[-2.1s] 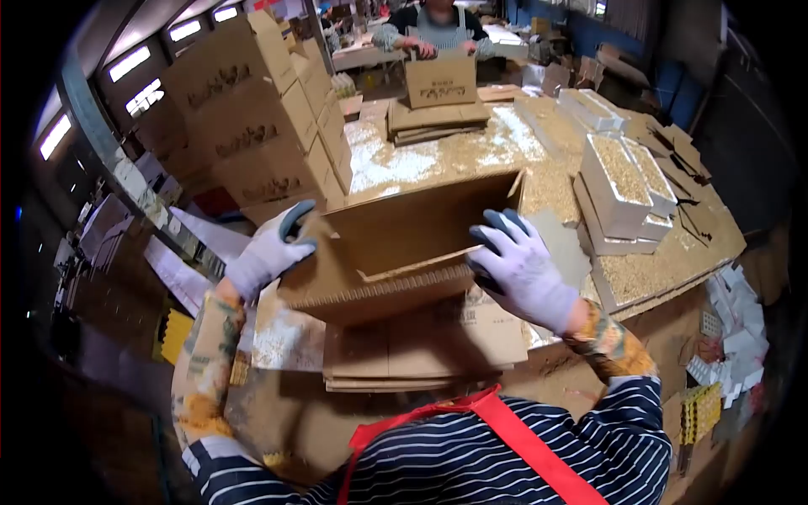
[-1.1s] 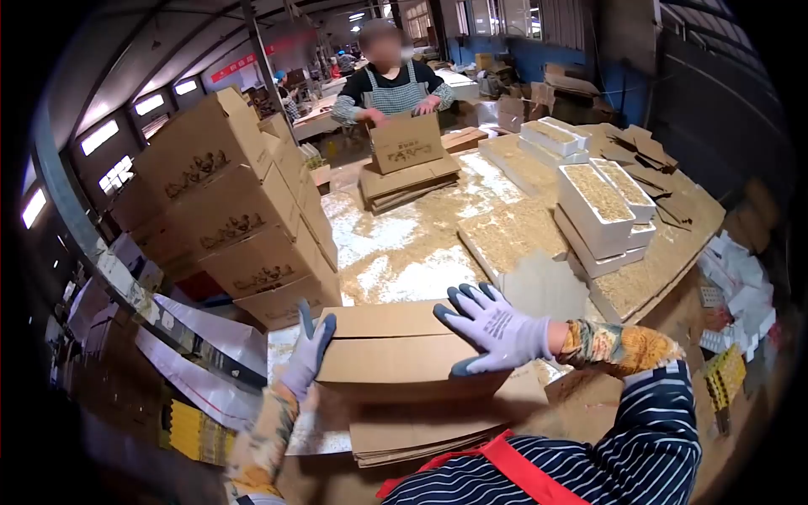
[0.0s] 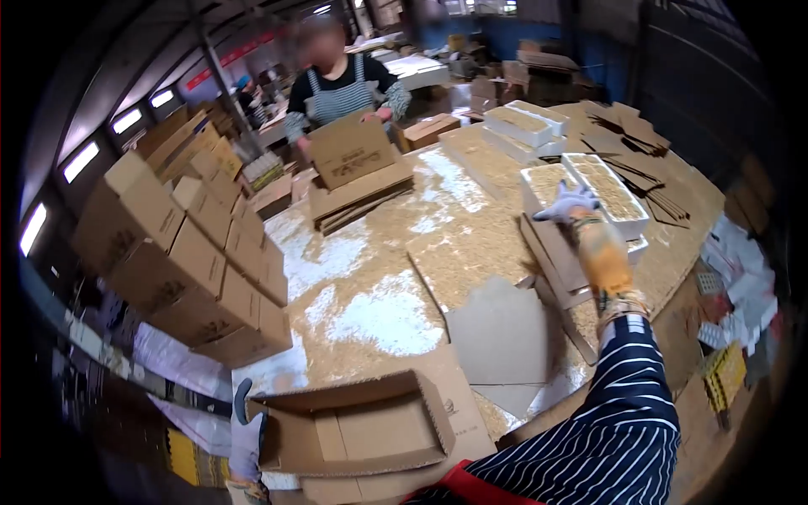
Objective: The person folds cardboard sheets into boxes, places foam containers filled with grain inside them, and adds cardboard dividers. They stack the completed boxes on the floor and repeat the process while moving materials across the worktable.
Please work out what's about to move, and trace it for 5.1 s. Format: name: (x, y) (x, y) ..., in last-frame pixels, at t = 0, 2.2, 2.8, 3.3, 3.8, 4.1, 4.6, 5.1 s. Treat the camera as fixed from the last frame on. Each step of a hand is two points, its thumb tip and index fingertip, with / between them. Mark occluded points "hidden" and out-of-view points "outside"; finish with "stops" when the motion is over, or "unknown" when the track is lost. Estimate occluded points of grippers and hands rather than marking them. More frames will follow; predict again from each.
printed cardboard box: (353, 427) (351, 462) hidden hidden (393, 438) (355, 485) (359, 428) (371, 441)
grain-filled foam tray: (559, 208) (314, 493) hidden hidden hidden hidden hidden hidden
grain-filled foam tray: (607, 192) (607, 192) (612, 235) (612, 295) (321, 427) (325, 452) (339, 439) (373, 446)
left hand: (262, 419)/(248, 383) (281, 469)/(270, 447) unknown
right hand: (540, 217)/(571, 184) (312, 469)/(272, 441) unknown

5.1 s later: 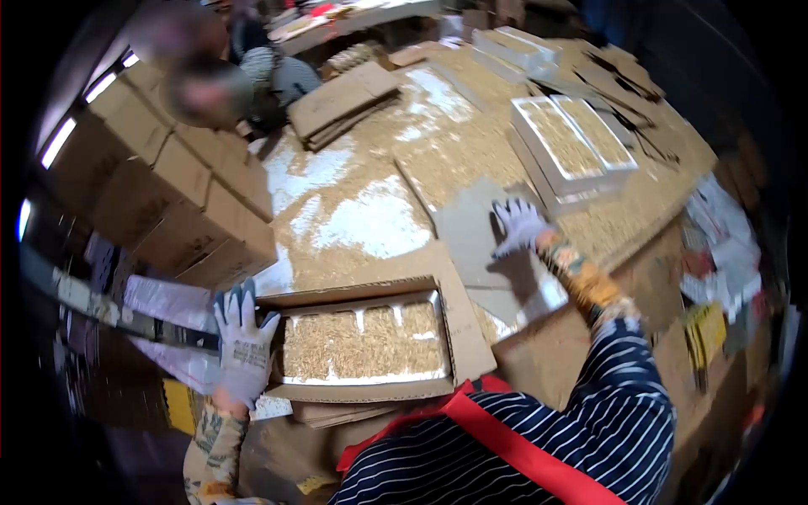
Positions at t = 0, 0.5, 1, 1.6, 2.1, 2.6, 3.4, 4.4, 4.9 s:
printed cardboard box: (360, 341) (357, 339) (359, 336) (359, 336) (359, 336) (355, 321) (363, 313) (226, 293) (228, 292)
printed cardboard box: (457, 322) (457, 322) (457, 322) (457, 322) (457, 322) (457, 322) (457, 322) (457, 322) (384, 327)
cardboard divider sheet: (486, 234) (459, 139) (314, 304) (314, 307) (295, 340) (322, 343) (340, 314) (208, 296) (218, 295)
left hand: (272, 342)/(273, 317) (301, 367)/(296, 329) (322, 377)/(303, 314) (324, 397)/(299, 336) (317, 400)/(302, 364) (285, 350)/(289, 323) (284, 326)/(303, 318) (208, 346)/(205, 340) (323, 391)/(308, 381)
right hand: (496, 256)/(499, 203) (494, 133)/(495, 122) (317, 321)/(301, 315) (325, 323)/(312, 298) (313, 355)/(291, 336) (320, 382)/(315, 349) (422, 379)/(420, 314) (249, 303)/(242, 268) (373, 371)/(364, 328)

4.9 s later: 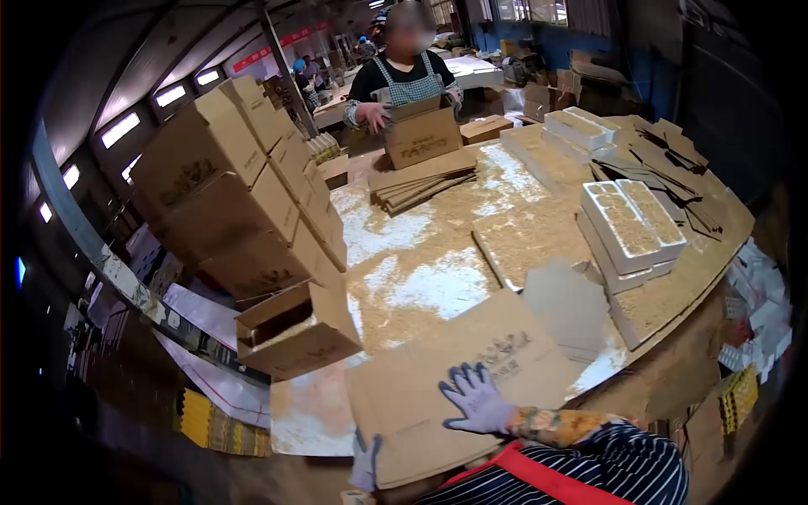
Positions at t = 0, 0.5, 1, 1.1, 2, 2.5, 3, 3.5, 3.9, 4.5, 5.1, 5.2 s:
printed cardboard box: (454, 385) (535, 418) (502, 457) (515, 455) (427, 434) (396, 467) (452, 399) (459, 387) (458, 386) (445, 435) (483, 387) (485, 380)
grain-filled foam tray: (616, 225) (616, 225) (616, 225) (616, 225) (616, 225) (616, 225) (616, 225) (611, 223) (596, 231) (431, 366) (488, 379) (487, 375)
left hand: (380, 438)/(363, 427) (496, 499)/(475, 444) (351, 409)/(357, 385) (356, 402)/(345, 365) (351, 432)/(308, 398) (325, 420)/(324, 425) (332, 426)/(315, 399) (361, 415)/(344, 376) (370, 403)/(354, 359) (327, 405)/(325, 383) (482, 407)/(482, 364) (497, 414)/(504, 360)
right hand: (445, 423)/(443, 383) (533, 447)/(513, 443) (500, 427)/(488, 392) (513, 409)/(503, 385) (476, 414)/(457, 367) (517, 382)/(495, 340) (538, 403)/(526, 351) (604, 227)/(621, 200) (596, 238)/(606, 195) (496, 424)/(412, 373) (588, 267)/(579, 223) (618, 218)/(624, 181)

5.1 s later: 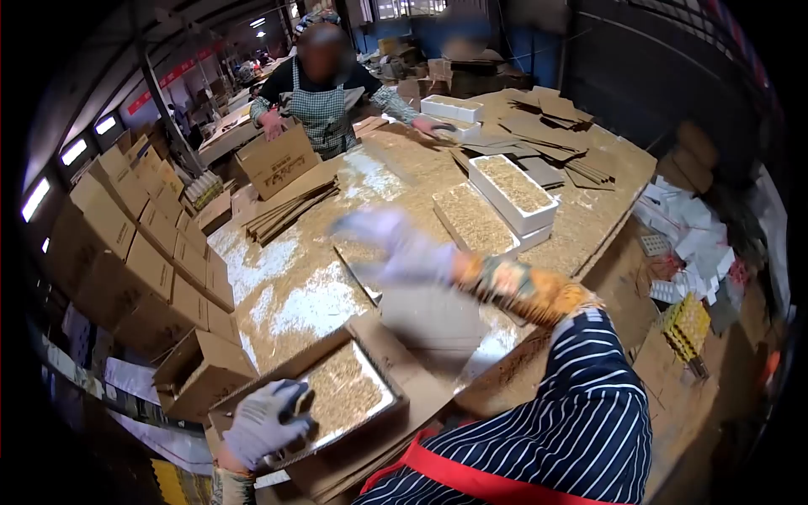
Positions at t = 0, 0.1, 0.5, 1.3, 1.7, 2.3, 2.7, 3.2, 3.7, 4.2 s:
printed cardboard box: (309, 404) (314, 398) (305, 396) (326, 451) (304, 404) stops
grain-filled foam tray: (513, 189) (513, 189) (500, 191) (262, 418) (288, 413) (315, 382) (309, 401) (297, 420) (322, 384) (336, 382)
cardboard divider sheet: (432, 318) (432, 318) (432, 318) (432, 318) (432, 318) (421, 305) (328, 192) (259, 388) (290, 426) (302, 406)
left hand: (309, 423)/(300, 384) (334, 427)/(327, 377) (347, 424)/(344, 381) (265, 490)/(249, 478) outside/(173, 486) (318, 422)/(285, 373) (319, 416)/(283, 376) (320, 423)/(294, 399) (198, 442)/(195, 425) (263, 426)/(251, 408)
right hand: (365, 280)/(352, 236) (439, 207)/(443, 167) (500, 205)/(518, 173) (332, 440)/(254, 390) (341, 437)/(285, 393) (438, 306)/(429, 260) (385, 204)/(377, 188) (285, 387)/(277, 382) (313, 443)/(297, 423) (393, 422)/(352, 364)

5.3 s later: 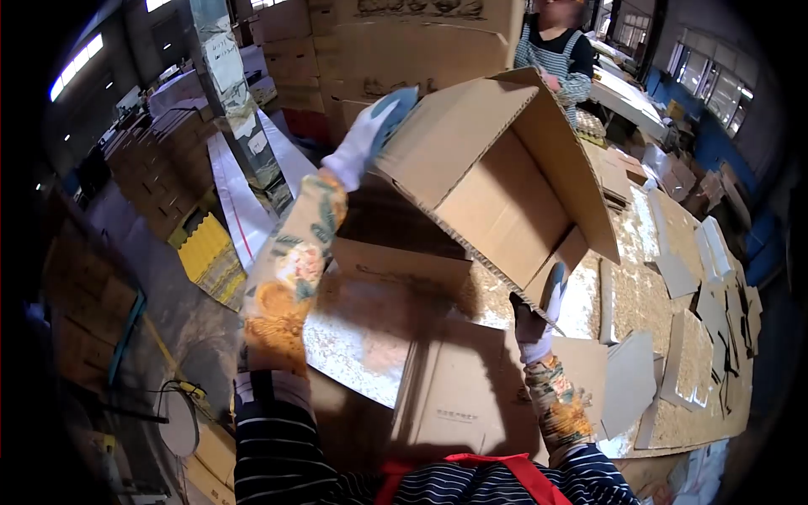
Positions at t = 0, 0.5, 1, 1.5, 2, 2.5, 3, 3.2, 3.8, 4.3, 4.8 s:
printed cardboard box: (499, 189) (432, 200) (415, 200) (455, 197) stops
printed cardboard box: (492, 391) (492, 391) (492, 391) (492, 391) (522, 416) (538, 395) (561, 410) (558, 401) (550, 389) (536, 380) (515, 388)
cardboard divider sheet: (505, 208) (431, 185) (399, 168) hidden hidden hidden hidden hidden hidden hidden hidden
left hand: (400, 113)/(415, 100) (323, 211)/(341, 207) (328, 228)/(344, 222) (419, 305)/(409, 279) (537, 499)/(551, 465) (555, 387)/(528, 360) (567, 435)/(562, 415) (574, 421)/(553, 367) (552, 445)/(510, 415) (514, 418)/(502, 381) (520, 399)/(513, 352)
right hand: (527, 295)/(560, 267) (494, 263)/(510, 225) (463, 232)/(474, 209) (547, 322)/(576, 269) (588, 469)/(584, 454) (635, 419)/(659, 402) (653, 431)/(654, 421) (652, 375)/(653, 371) (644, 398)/(650, 376) (623, 432)/(636, 394) (622, 314)/(639, 297)

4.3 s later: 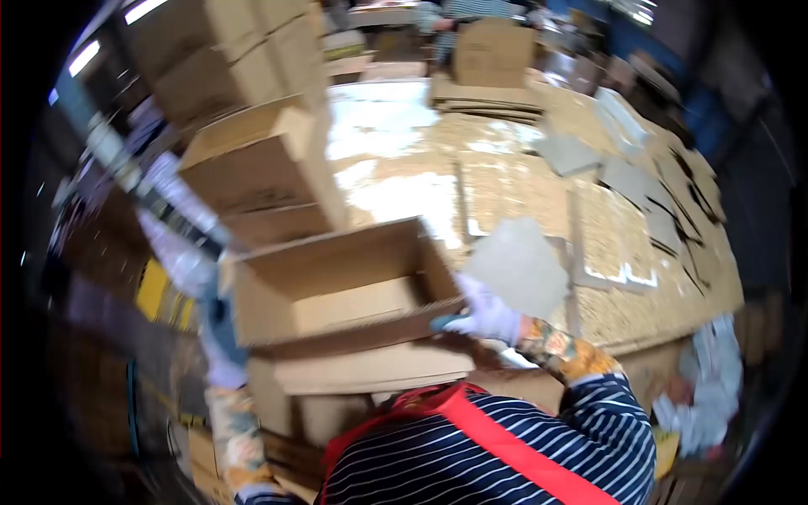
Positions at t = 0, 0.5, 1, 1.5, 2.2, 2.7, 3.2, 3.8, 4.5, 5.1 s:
printed cardboard box: (343, 288) (341, 303) (353, 290) (365, 297) (386, 319) (366, 318) (369, 315) (365, 283) (361, 314) (365, 306)
grain-filled foam tray: (480, 196) (482, 186) (441, 184) (369, 118) (327, 294) (318, 297) (310, 300) (347, 290) (391, 299) (392, 304)
left hand: (245, 304)/(243, 279) (262, 292)/(248, 256) (259, 298)/(245, 254) (257, 299)/(256, 258) (243, 273)/(261, 255) (240, 298)/(242, 279) (280, 340)/(247, 262) (311, 321)/(305, 277) (361, 326)/(363, 285) (361, 321)/(361, 286)
right hand: (442, 325)/(448, 277) (463, 204)/(484, 182) (442, 215)/(458, 177) (410, 137)/(383, 77) (374, 336)/(311, 272) (375, 340)/(312, 267) (390, 342)/(331, 286) (388, 327)/(354, 304) (506, 209)/(514, 201) (458, 248)/(458, 199)

